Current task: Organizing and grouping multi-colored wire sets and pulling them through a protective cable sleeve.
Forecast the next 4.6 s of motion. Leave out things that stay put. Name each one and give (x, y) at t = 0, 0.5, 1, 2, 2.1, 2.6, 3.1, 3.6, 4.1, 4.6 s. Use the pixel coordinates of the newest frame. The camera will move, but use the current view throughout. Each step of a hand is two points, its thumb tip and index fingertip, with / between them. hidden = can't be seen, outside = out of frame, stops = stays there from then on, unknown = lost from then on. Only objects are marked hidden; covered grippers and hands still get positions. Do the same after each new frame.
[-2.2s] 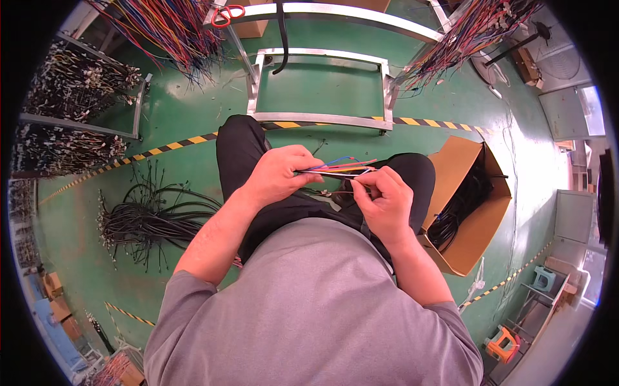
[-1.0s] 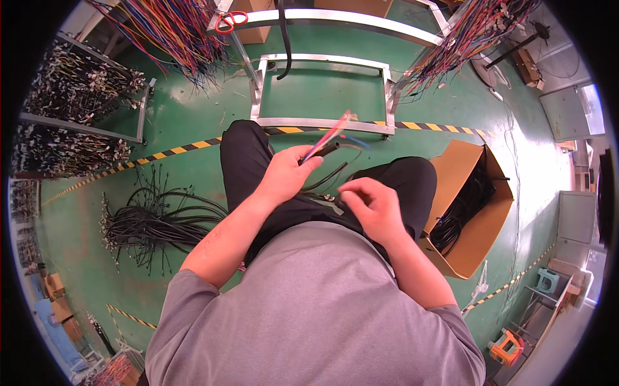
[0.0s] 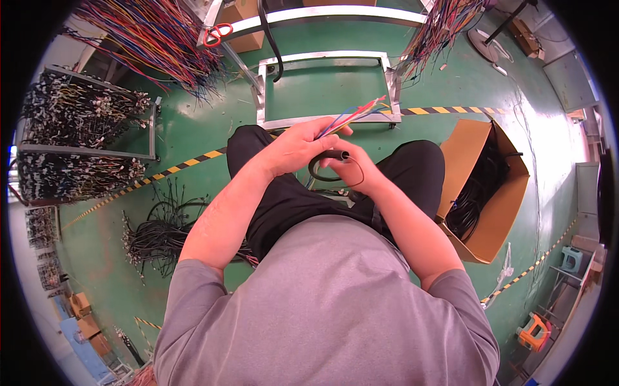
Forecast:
multi-colored wire bundle: (342, 123) (334, 125) (349, 137) (357, 152) (363, 145) (369, 142) (339, 174) (338, 179) (338, 178) (335, 182)
black cable sleeve: (317, 159) (326, 148) (297, 161) (332, 181) (330, 181) (325, 181) (309, 169) (306, 163) (311, 169) (312, 168)
left hand: (340, 139)/(347, 137) (339, 158)/(342, 111) (308, 159)/(314, 145) (339, 182)/(350, 170) (332, 180)/(346, 159) (330, 180)/(342, 159) (332, 169)/(341, 153) (324, 163)/(324, 159) (332, 170)/(333, 172) (334, 174)/(335, 176)
right hand: (330, 157)/(322, 155) (311, 169)/(302, 150) (338, 155)/(334, 160) (356, 143)/(346, 142) (370, 129)/(357, 129) (382, 120)/(373, 122) (338, 179)/(336, 179) (342, 178)/(340, 169) (335, 185)/(337, 185) (333, 187)/(343, 185)

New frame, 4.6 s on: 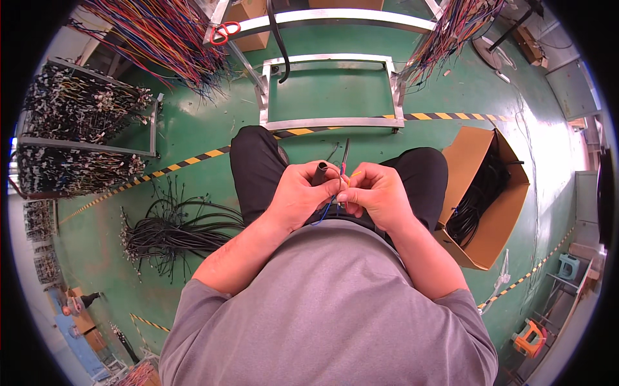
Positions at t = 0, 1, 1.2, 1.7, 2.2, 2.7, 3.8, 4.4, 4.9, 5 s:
multi-colored wire bundle: (341, 187) (347, 183) (349, 186) (348, 186) (350, 187) (352, 187) (354, 184) (352, 187) (346, 181) (340, 178)
black cable sleeve: (319, 173) (324, 178) (324, 178) (325, 178) (327, 179) (328, 179) (331, 185) (330, 186) (321, 175) (317, 172)
left hand: (341, 180)/(342, 181) (344, 185)/(345, 180) (344, 186)/(342, 178) (344, 185)/(336, 172) (345, 188)/(338, 175) (346, 189)/(339, 175) (349, 192)/(347, 181) (349, 193)/(350, 187) (341, 181)/(343, 180) (333, 176)/(336, 175)
right hand: (340, 192)/(350, 191) (357, 182)/(353, 171) (359, 181)/(356, 178) (359, 186)/(353, 173) (361, 185)/(360, 174) (361, 187)/(361, 177) (362, 178)/(360, 177) (358, 185)/(355, 177) (347, 175)/(334, 159) (339, 182)/(327, 174)

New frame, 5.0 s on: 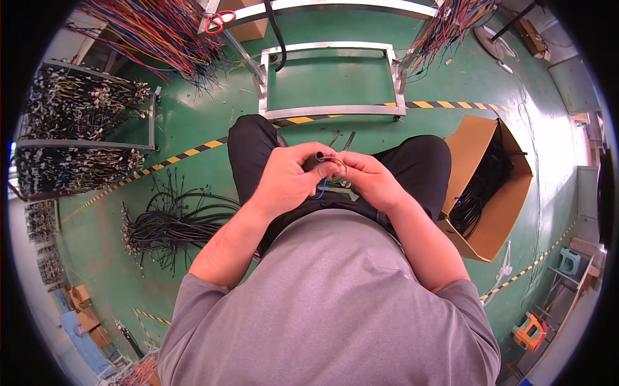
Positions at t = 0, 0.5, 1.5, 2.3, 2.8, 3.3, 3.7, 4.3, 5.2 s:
multi-colored wire bundle: (339, 166) (323, 152) (378, 128) (404, 147) (358, 180) (349, 198) (351, 204) (362, 193) (350, 204)
black cable sleeve: (314, 160) (301, 148) (312, 180) (252, 153) (295, 158) (306, 190) (304, 166) (318, 187) (305, 168)
left hand: (332, 164)/(334, 163) (322, 147)/(324, 145) (316, 146)/(321, 146) (264, 155)/(274, 149) (302, 167)/(304, 158) (328, 204)/(331, 181) (331, 203)/(336, 197) (337, 207)/(340, 171) (345, 215)/(344, 200)
right hand: (338, 170)/(325, 162) (311, 171)/(304, 169) (379, 110)/(372, 116) (426, 122)/(422, 126) (380, 183)/(369, 186) (374, 203)/(369, 202) (362, 211)/(361, 205) (372, 200)/(377, 206) (364, 207)/(359, 198)

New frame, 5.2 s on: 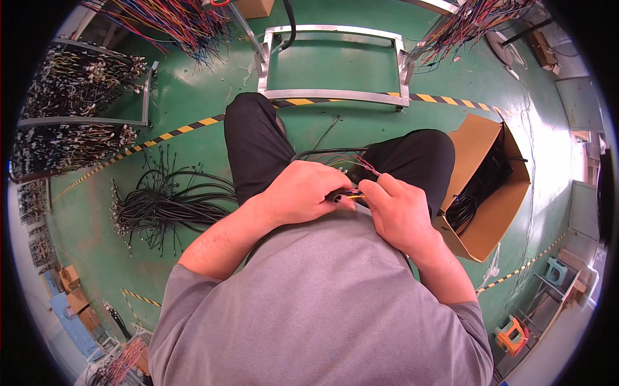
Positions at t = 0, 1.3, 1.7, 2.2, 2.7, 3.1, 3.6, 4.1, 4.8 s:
multi-colored wire bundle: (355, 194) (363, 187) (359, 188) (359, 191) (361, 186) (362, 170) (362, 164) (349, 167) (345, 177)
black cable sleeve: (309, 152) (334, 149) (313, 152) (303, 154) (294, 148) (300, 154) (294, 146) (305, 143) (313, 143)
left hand: (348, 206)/(349, 189) (337, 192)/(345, 177) (342, 196)/(351, 182) (348, 200)/(357, 185) (354, 194)/(358, 181) (359, 198)/(356, 188) (346, 189)/(341, 180) (339, 189)/(334, 181) (343, 189)/(341, 175)
right hand: (368, 199)/(365, 189) (378, 190)/(374, 197) (370, 194)/(370, 194) (368, 199)/(371, 194) (376, 191)/(375, 186) (368, 187)/(373, 181) (364, 186)/(365, 185) (354, 182)/(358, 185) (352, 182)/(350, 179)

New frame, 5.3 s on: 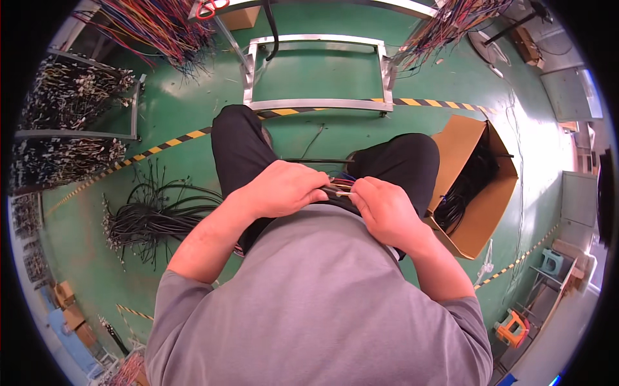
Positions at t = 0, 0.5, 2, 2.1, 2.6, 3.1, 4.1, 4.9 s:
multi-colored wire bundle: (340, 189) (338, 190) (334, 186) (332, 186) (330, 191) (324, 187) (322, 186) (319, 191)
black cable sleeve: (295, 161) (273, 153) (287, 154) (280, 154) (271, 151) stops
left hand: (322, 199)/(320, 188) (314, 195)/(308, 185) (315, 192)/(311, 180) (316, 194)/(313, 183) (312, 199)/(307, 188) (310, 196)/(305, 188) (313, 196)/(306, 186) (302, 200)/(296, 189)
right hand: (355, 197)/(360, 198) (355, 191)/(355, 203) (346, 187)/(355, 197) (343, 191)/(351, 198) (339, 196)/(344, 206) (329, 192)/(335, 200) (326, 191)/(329, 200) (330, 198)/(334, 206)

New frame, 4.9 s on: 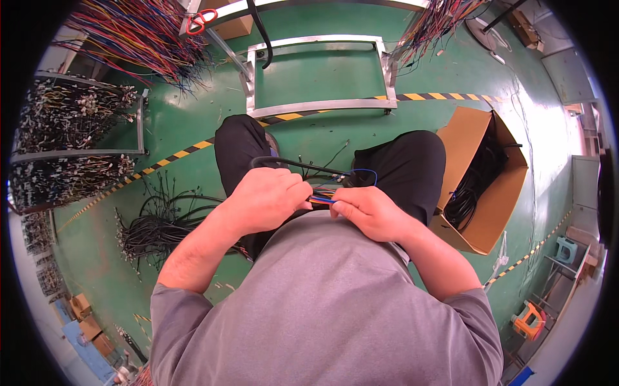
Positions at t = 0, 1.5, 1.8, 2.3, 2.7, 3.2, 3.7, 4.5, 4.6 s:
multi-colored wire bundle: (324, 198) (325, 192) (325, 192) (327, 188) (339, 187) (344, 192) (331, 187) stops
black cable sleeve: (271, 159) (276, 158) (273, 158) (275, 155) (281, 156) (287, 162) (274, 161) (274, 155) (276, 154)
left hand: (308, 208)/(300, 197) (312, 223)/(306, 210) (308, 217)/(301, 204) (307, 218)/(297, 208) (310, 228)/(305, 211) (321, 241)/(313, 225) (313, 225)/(301, 214) (314, 219)/(300, 208) (311, 219)/(301, 206)
right hand: (335, 205)/(340, 212) (330, 216)/(339, 218) (336, 210)/(338, 212) (334, 209)/(339, 214) (341, 222)/(353, 223) (337, 231)/(347, 230) (328, 215)/(334, 218) (319, 212)/(329, 214) (322, 211)/(331, 212)

